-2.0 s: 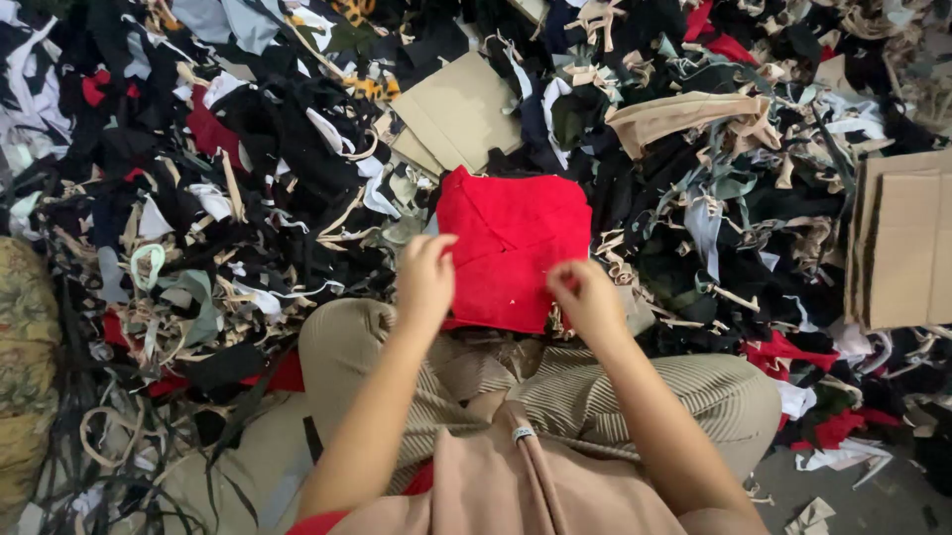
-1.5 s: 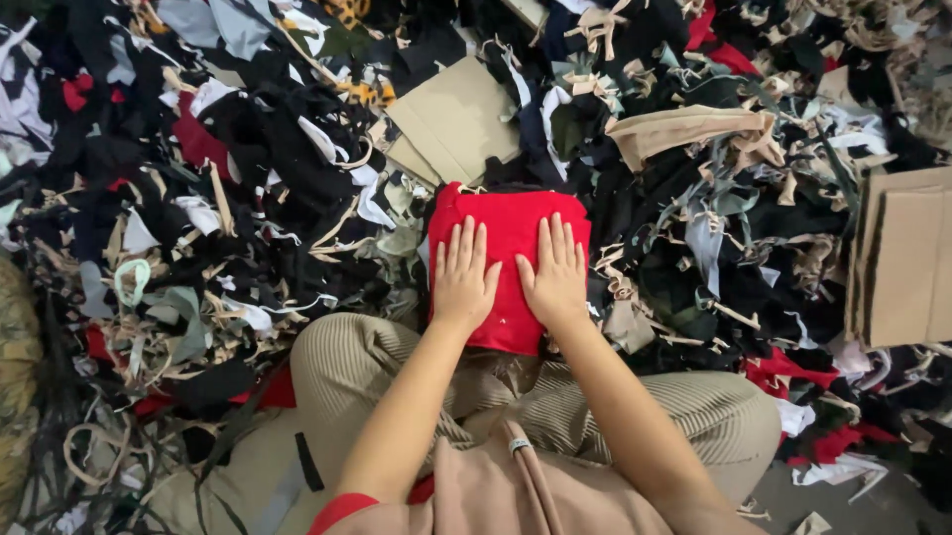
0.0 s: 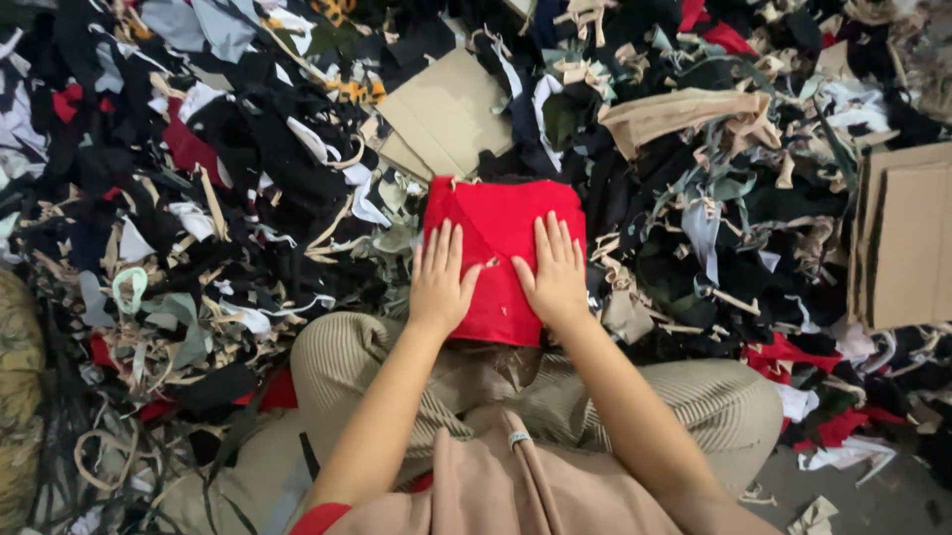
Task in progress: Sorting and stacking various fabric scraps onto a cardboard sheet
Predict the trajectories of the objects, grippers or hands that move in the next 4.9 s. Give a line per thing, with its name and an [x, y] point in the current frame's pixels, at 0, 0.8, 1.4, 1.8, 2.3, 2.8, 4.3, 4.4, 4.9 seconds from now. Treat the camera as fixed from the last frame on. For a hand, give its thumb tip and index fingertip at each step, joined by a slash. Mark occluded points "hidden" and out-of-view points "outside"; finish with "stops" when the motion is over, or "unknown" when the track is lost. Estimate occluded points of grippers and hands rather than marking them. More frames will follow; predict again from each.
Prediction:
olive green fabric strip: hidden hidden [657, 268] [682, 251] [753, 220] [727, 221] [508, 255] stops
left hand: [480, 267]/[459, 227] [537, 279]/[538, 249] [603, 286]/[598, 261] [549, 235]/[525, 205] [747, 201]/[743, 199] [680, 195]/[682, 183] [443, 259]/[442, 216] [444, 269]/[442, 226] [455, 239]/[458, 220]
right hand: [514, 260]/[537, 220] [573, 248]/[574, 234] [667, 275]/[672, 270] [712, 248]/[709, 240] [797, 202]/[776, 203] [772, 252]/[783, 231] [581, 256]/[587, 238] [577, 248]/[583, 232] [562, 244]/[563, 223]

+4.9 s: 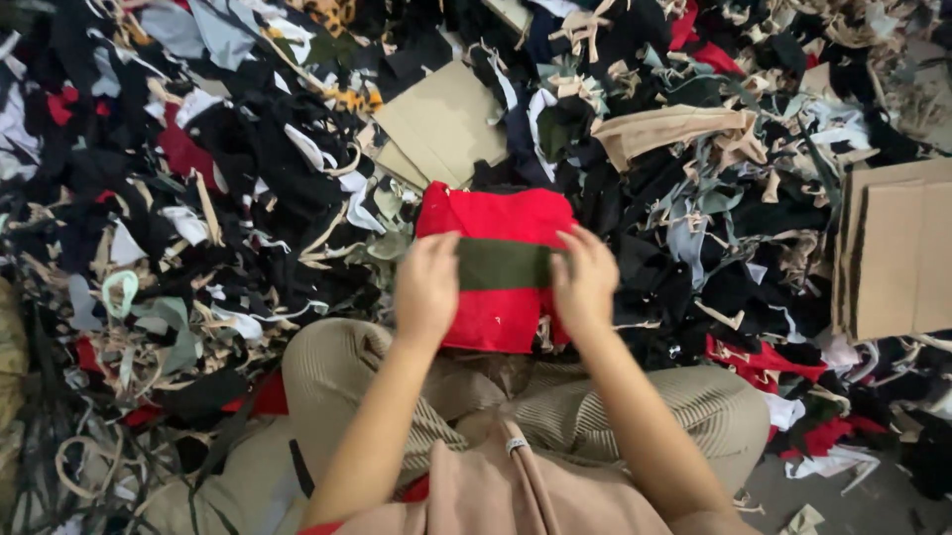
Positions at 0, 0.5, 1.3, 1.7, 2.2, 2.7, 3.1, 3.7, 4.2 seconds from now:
black fabric piece: hidden hidden hidden hidden hidden hidden [728, 286] [757, 208] [745, 222]
small black fabric scrap: hidden hidden [653, 273] [669, 276] [676, 267] [666, 246] [642, 234] hidden hidden
left hand: [452, 249]/[456, 230] [483, 265]/[464, 229] [645, 300]/[652, 294] [685, 294]/[683, 260] [661, 218]/[665, 225] [671, 296]/[691, 270] [647, 280]/[646, 273] [702, 229]/[704, 180] [760, 165]/[763, 151]
right hand: [557, 255]/[558, 234] [508, 270]/[527, 232] [671, 281]/[679, 276] [681, 275]/[690, 266] [694, 285]/[697, 280] [714, 288]/[712, 273] [710, 299]/[720, 281] [774, 227]/[773, 211] [761, 239]/[766, 221]

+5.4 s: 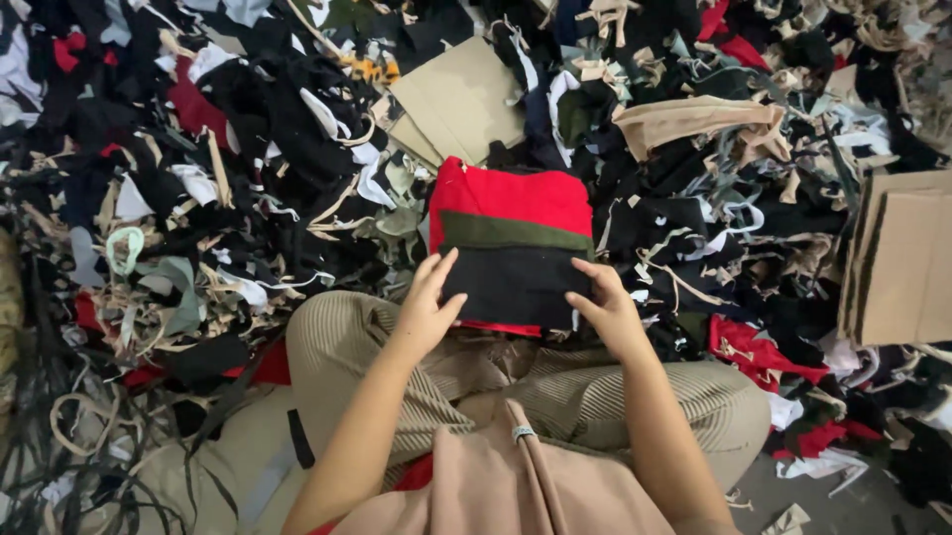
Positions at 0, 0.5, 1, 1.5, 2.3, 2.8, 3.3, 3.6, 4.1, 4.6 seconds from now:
square cardboard sheet: [458, 101] [458, 101] [458, 101] [458, 101] [458, 101] [458, 101] [458, 101] [458, 101] [462, 113] [457, 67]
left hand: [461, 294]/[453, 248] [457, 305]/[450, 254] [458, 308]/[451, 252] [510, 245]/[496, 204] [513, 223]/[500, 185] [501, 235]/[493, 200] [483, 209]/[468, 176] [483, 203]/[472, 175] [430, 147]/[427, 151] [429, 107]/[424, 95]
right hand: [568, 298]/[575, 261] [574, 321]/[575, 263] [594, 330]/[581, 272] [528, 246]/[550, 211] [513, 225]/[522, 188] [506, 233]/[514, 195] [513, 228]/[523, 192] [513, 222]/[523, 188] [497, 172]/[491, 165] [453, 130]/[446, 106]

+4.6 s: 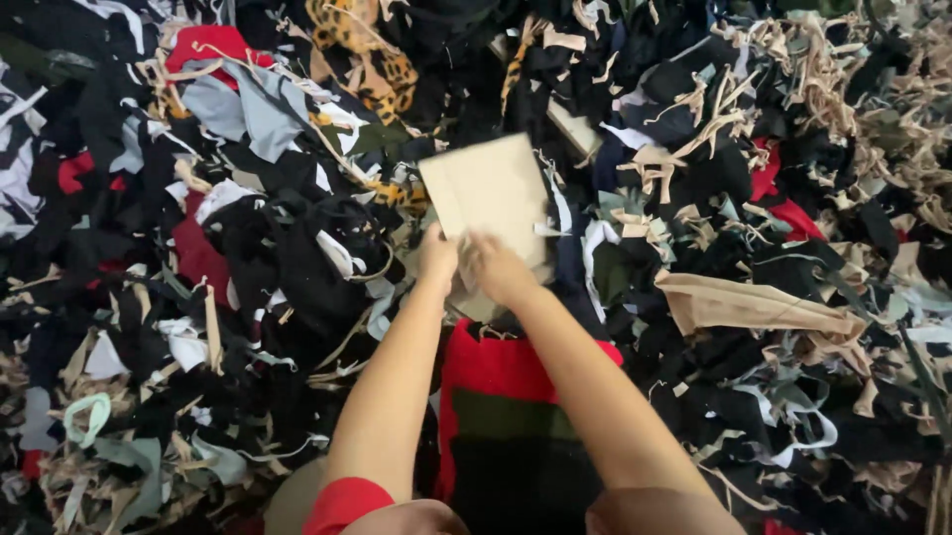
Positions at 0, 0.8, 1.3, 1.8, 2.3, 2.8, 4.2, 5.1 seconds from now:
square cardboard sheet: [486, 201] [555, 368] [532, 408] [532, 435] stops
long red fabric strip: [781, 528] [781, 528] [781, 528] [781, 528] [781, 528] [781, 528] [781, 528] [738, 476]
left hand: [453, 239]/[448, 224] [472, 373]/[465, 339] [461, 409]/[450, 380] [547, 429]/[536, 383] [525, 426]/[519, 384] [555, 434]/[556, 387] [733, 489]/[703, 414] [707, 489]/[732, 464]
right hand: [476, 259]/[470, 232] [639, 382]/[640, 364] [598, 418]/[602, 398] [549, 417]/[561, 372] [529, 424]/[546, 379] [549, 413]/[550, 374] [776, 489]/[782, 451] [717, 510]/[747, 468]

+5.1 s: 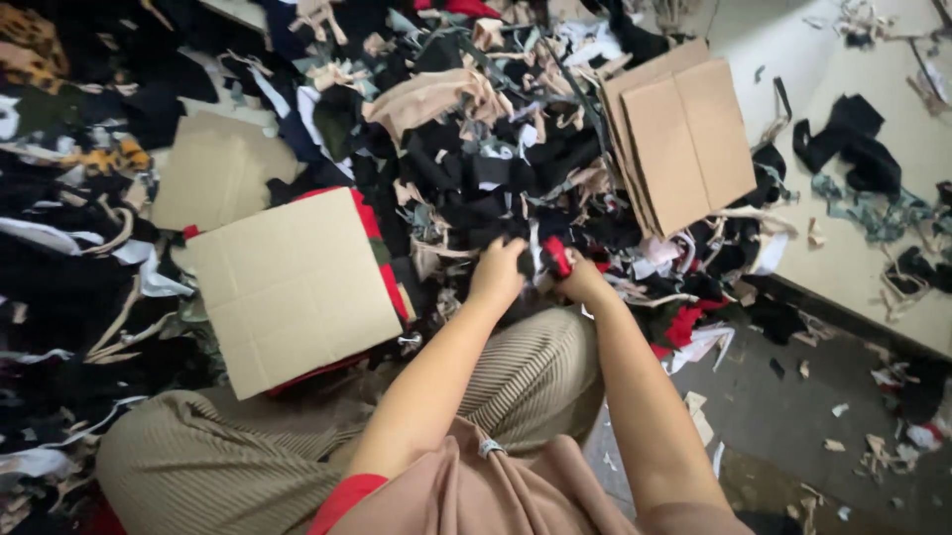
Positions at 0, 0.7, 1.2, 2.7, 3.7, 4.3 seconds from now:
long red fabric strip: [558, 257] [507, 138] [543, 51] [288, 257] [201, 250] [244, 240]
left hand: [516, 275]/[526, 246] [493, 226]/[465, 183] [467, 169]/[455, 171] [133, 290]/[133, 280] [0, 286]/outside [187, 220]/[191, 206]
right hand: [547, 290]/[562, 248] [508, 185]/[496, 144] [570, 54]/[571, 37] [419, 221]/[420, 205] [362, 188]/[375, 152] [252, 208]/[272, 205]

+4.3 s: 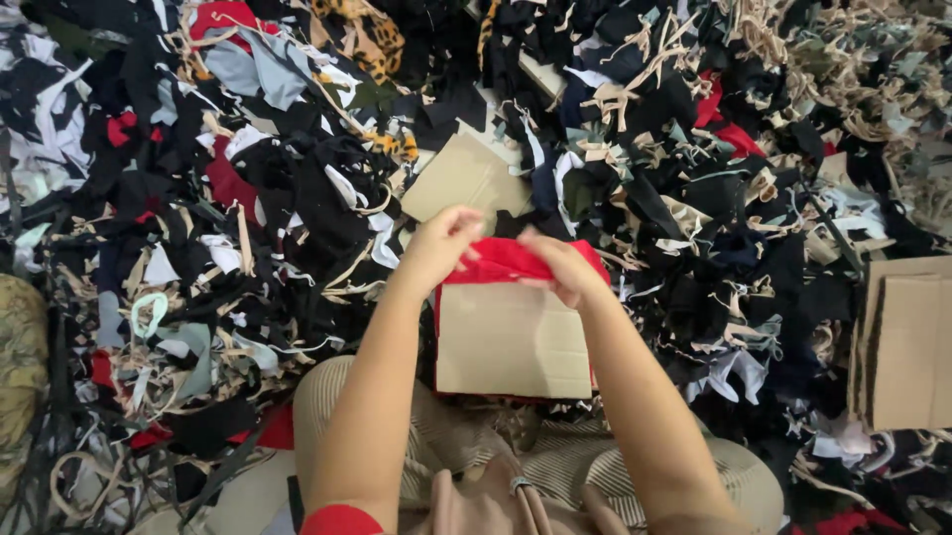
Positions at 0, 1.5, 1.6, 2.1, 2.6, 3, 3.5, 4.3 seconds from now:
left hand: [480, 228]/[481, 216] [429, 263]/[419, 263] [426, 265]/[421, 267] [445, 301]/[438, 295] [440, 284]/[419, 275] [440, 272]/[441, 264] [436, 281]/[445, 278] [510, 303]/[490, 263]
right hand: [519, 235]/[519, 235] [595, 269]/[606, 256] [596, 267]/[606, 255] [588, 324]/[602, 315] [585, 303]/[592, 288] [578, 285]/[573, 279] [590, 290]/[586, 280] [517, 294]/[545, 258]

